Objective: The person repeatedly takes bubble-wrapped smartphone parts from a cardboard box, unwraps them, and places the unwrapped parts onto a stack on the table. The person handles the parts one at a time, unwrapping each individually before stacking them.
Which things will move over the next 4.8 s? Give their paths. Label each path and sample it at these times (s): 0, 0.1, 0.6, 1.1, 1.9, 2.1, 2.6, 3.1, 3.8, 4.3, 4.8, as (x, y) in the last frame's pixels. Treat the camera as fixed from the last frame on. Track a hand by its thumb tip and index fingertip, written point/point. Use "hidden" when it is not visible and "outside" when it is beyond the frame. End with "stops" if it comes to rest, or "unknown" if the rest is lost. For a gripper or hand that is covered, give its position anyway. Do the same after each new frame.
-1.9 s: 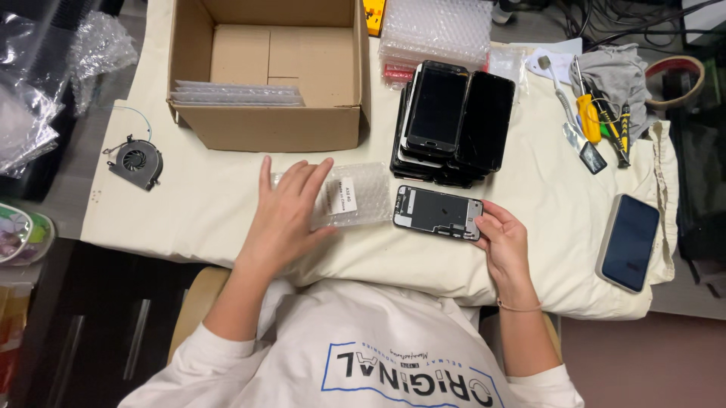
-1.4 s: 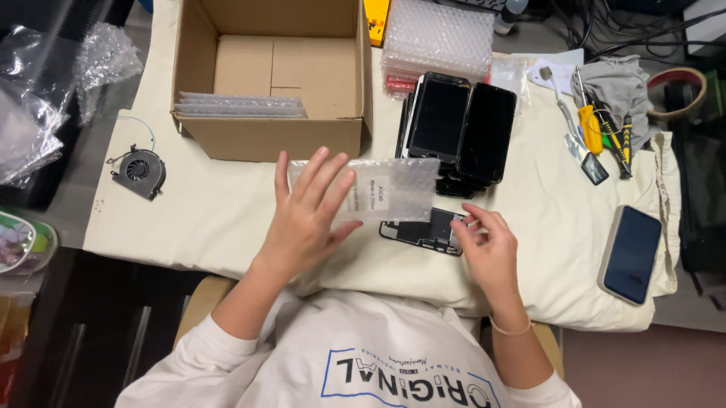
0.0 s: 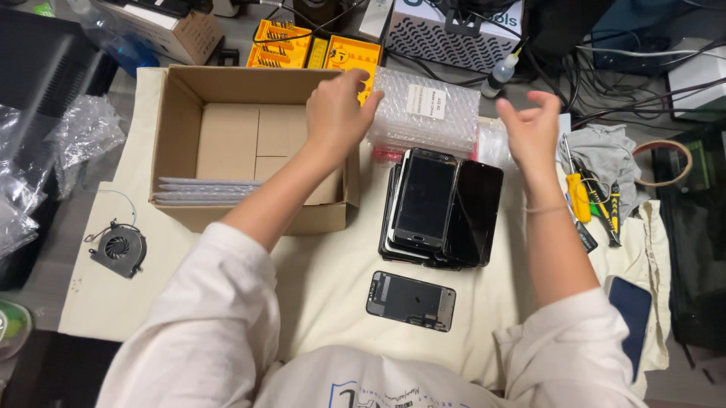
cracked phone screen with black back: (411, 300) (411, 300) (406, 303) (409, 307) (424, 300) (448, 304) (494, 226) (471, 213) (465, 208) stops
left hand: (382, 93)/(366, 79) (382, 143)/(377, 127) (360, 296)/(362, 283) (359, 291)/(361, 280) (358, 280)/(367, 277) (378, 281)/(381, 277) (438, 266)/(443, 249) (447, 256)/(448, 235) (438, 259)/(437, 232) (391, 198)/(381, 176) (400, 194)/(384, 168)
right hand: (502, 102)/(529, 96) (529, 139)/(550, 129) (452, 314)/(453, 302) (462, 312)/(466, 300) (485, 310)/(489, 296) (501, 304)/(510, 302) (529, 177)/(532, 166) (477, 168)/(478, 161) (510, 172)/(509, 165) (493, 184)/(496, 167) (498, 179)/(501, 165)

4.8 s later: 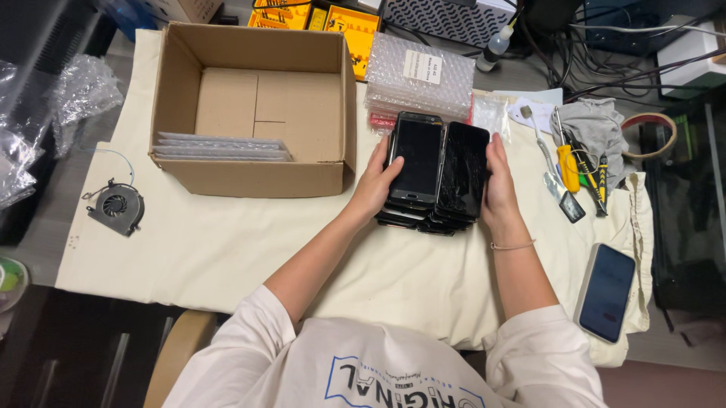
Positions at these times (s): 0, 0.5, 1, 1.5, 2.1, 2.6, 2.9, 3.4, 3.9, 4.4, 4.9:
phone screen with silver back and orange flex cable: hidden hidden (248, 140) (258, 102) (382, 269) (390, 255) (385, 247) (387, 235) (391, 230) (395, 228) (411, 230)
plain bubble wrap sleeve: hidden hidden (239, 137) (241, 98) (378, 272) (387, 257) (383, 248) (384, 235) (377, 225) (359, 221) (344, 218)
left hand: (403, 153)/(387, 131) (283, 151)/(293, 140) (197, 127)/(204, 126) (173, 96)/(184, 96) (332, 264)/(330, 257) (332, 253)/(335, 238) (329, 234)/(339, 218) (325, 215)/(334, 200) (356, 278)/(358, 221) (361, 251)/(364, 226) (346, 248)/(349, 226)
right hand: (496, 145)/(500, 135) (445, 121)/(457, 91) (287, 132)/(285, 133) (304, 98)/(291, 94) (429, 271)/(424, 267) (434, 269)/(445, 257) (439, 254)/(451, 248) (435, 247)/(435, 244) (443, 246)/(440, 237) (450, 245)/(447, 237) (461, 247)/(460, 239)

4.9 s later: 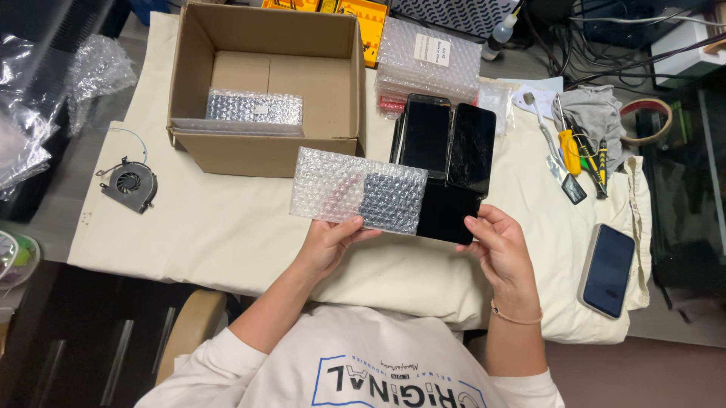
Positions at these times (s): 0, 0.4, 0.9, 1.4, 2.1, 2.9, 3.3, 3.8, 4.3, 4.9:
phone screen with silver back and orange flex cable: (421, 209) (428, 210) (430, 214) (447, 212) (426, 222) (409, 255) stops
plain bubble wrap sleeve: (358, 192) (353, 190) (345, 189) (329, 188) (310, 180) (375, 197) (440, 222) (466, 53) (435, 55) (430, 61)
left hand: (360, 221)/(363, 200) (356, 216)/(358, 192) (349, 214)/(351, 191) (334, 214)/(334, 191) (311, 216)/(312, 202) (374, 228)/(378, 211) (382, 230)/(373, 201) (393, 47)/(397, 33) (388, 27)/(385, 25) (358, 33)/(359, 40)
right hand: (471, 222)/(469, 215) (480, 223)/(478, 217) (477, 228)/(476, 220) (498, 222)/(498, 206) (467, 231)/(471, 221) (453, 262)/(447, 250) (481, 237)/(492, 232) (514, 87)/(531, 78) (483, 63)/(484, 67) (493, 65)/(504, 63)

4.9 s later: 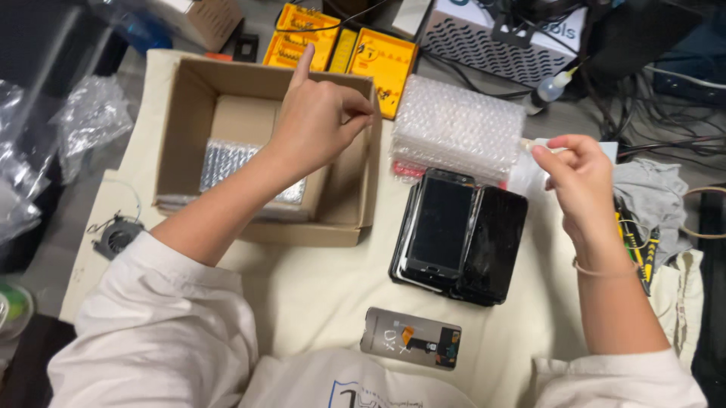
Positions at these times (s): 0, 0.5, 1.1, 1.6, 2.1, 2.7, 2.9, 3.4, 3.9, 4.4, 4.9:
phone screen with silver back and orange flex cable: (411, 339) (411, 339) (411, 336) (426, 318) (440, 343) (450, 242) (446, 234) (441, 232) (442, 226) (443, 218) (443, 218)
phone screen with gray back and ribbon cable: (235, 167) (235, 167) (235, 167) (235, 167) (235, 167) (235, 167) (235, 167) (235, 167) (235, 167) (235, 167) (255, 172)
bubble wrap sleeve with small white sticker: (235, 167) (235, 167) (235, 167) (235, 167) (235, 167) (235, 167) (235, 167) (235, 167) (235, 167) (235, 167) (255, 172)
left hand: (373, 113)/(374, 117) (360, 318)/(357, 314) (366, 349)/(365, 336) (370, 316)/(375, 316) (380, 339)/(383, 338) (403, 295)/(403, 287) (405, 289)/(402, 286) (404, 277)/(401, 262) (409, 276)/(404, 262) (262, 190)/(266, 180) (216, 153)/(224, 145)
right hand: (537, 149)/(551, 147) (470, 334)/(471, 336) (449, 376)/(449, 365) (479, 342)/(476, 334) (499, 369)/(500, 371) (485, 193)/(479, 193) (471, 180)/(470, 178) (473, 180)/(467, 179) (484, 180)/(471, 177) (412, 174)/(392, 153) (295, 185)/(296, 149)

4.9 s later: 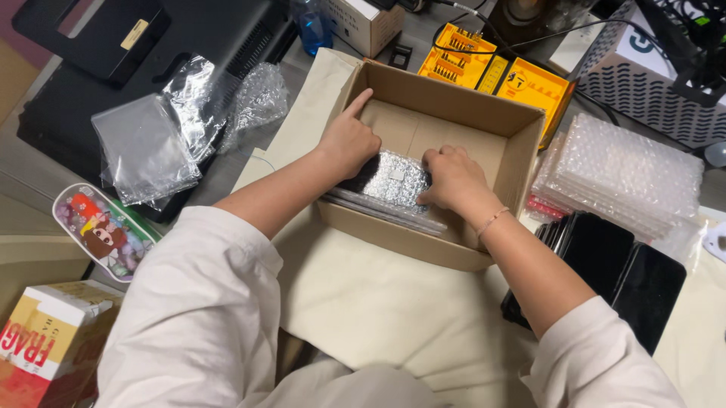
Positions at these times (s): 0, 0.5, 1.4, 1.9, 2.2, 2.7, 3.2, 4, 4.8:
phone screen with gray back and ribbon cable: (388, 181) (405, 173) (523, 336) (522, 344) (516, 336) (503, 327) (520, 337) (527, 338) (551, 350)
bubble wrap sleeve with small white sticker: (388, 181) (405, 174) (527, 340) (521, 345) (510, 334) (475, 309) (465, 311) (447, 305) (451, 315)
left hand: (355, 156)/(362, 150) (355, 156)/(373, 138) (481, 296)/(495, 280) (473, 308)/(483, 290) (500, 397)/(513, 342) (471, 350)/(477, 342) (467, 348)/(472, 334) (452, 341)/(456, 316) (459, 346)/(463, 323)
right hand: (421, 200)/(427, 165) (439, 193)/(445, 180) (597, 373)/(606, 356) (584, 385)/(582, 372) (576, 387)/(572, 376) (561, 388)/(564, 373) (575, 390)/(577, 375) (583, 391)/(587, 373) (607, 401)/(611, 385)

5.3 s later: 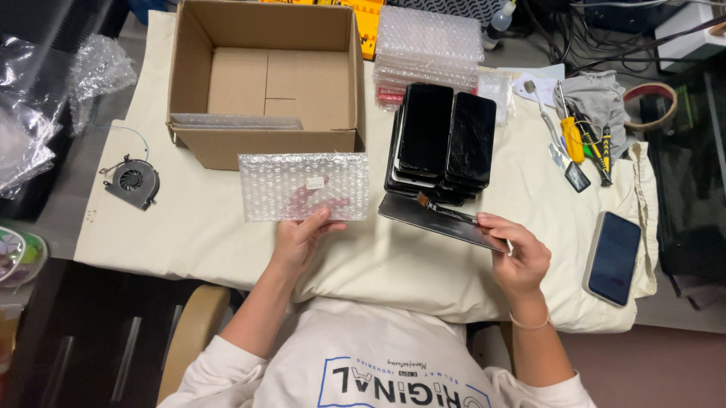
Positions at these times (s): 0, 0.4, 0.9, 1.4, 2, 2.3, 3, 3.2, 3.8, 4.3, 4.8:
phone screen with gray back and ribbon cable: (444, 223) (423, 241) (416, 239) (417, 238) (417, 238) (417, 238) (417, 238) (417, 238) (414, 235) (421, 221) (465, 166)
bubble wrap sleeve with small white sticker: (304, 187) (307, 189) (328, 195) (432, 205) (446, 21) (434, 48) (428, 46) stops
left hand: (327, 210)/(325, 194) (330, 215)/(330, 199) (349, 220)/(351, 204) (411, 215)/(400, 167) (389, 3)/outside (391, 19)/(388, 17) (384, 72)/(385, 61) (388, 194)/(390, 191) (376, 246)/(377, 242) (374, 214)/(378, 211) (413, 205)/(417, 207)
right hand: (483, 231)/(490, 237) (460, 243)/(461, 244) (461, 245)/(454, 242) (473, 207)/(481, 205) (502, 24)/(508, 19) (481, 38)/(488, 35) (536, 88)/(545, 83) (481, 211)/(491, 205) (449, 262)/(452, 243) (463, 229)/(466, 227) (511, 127)/(514, 119)

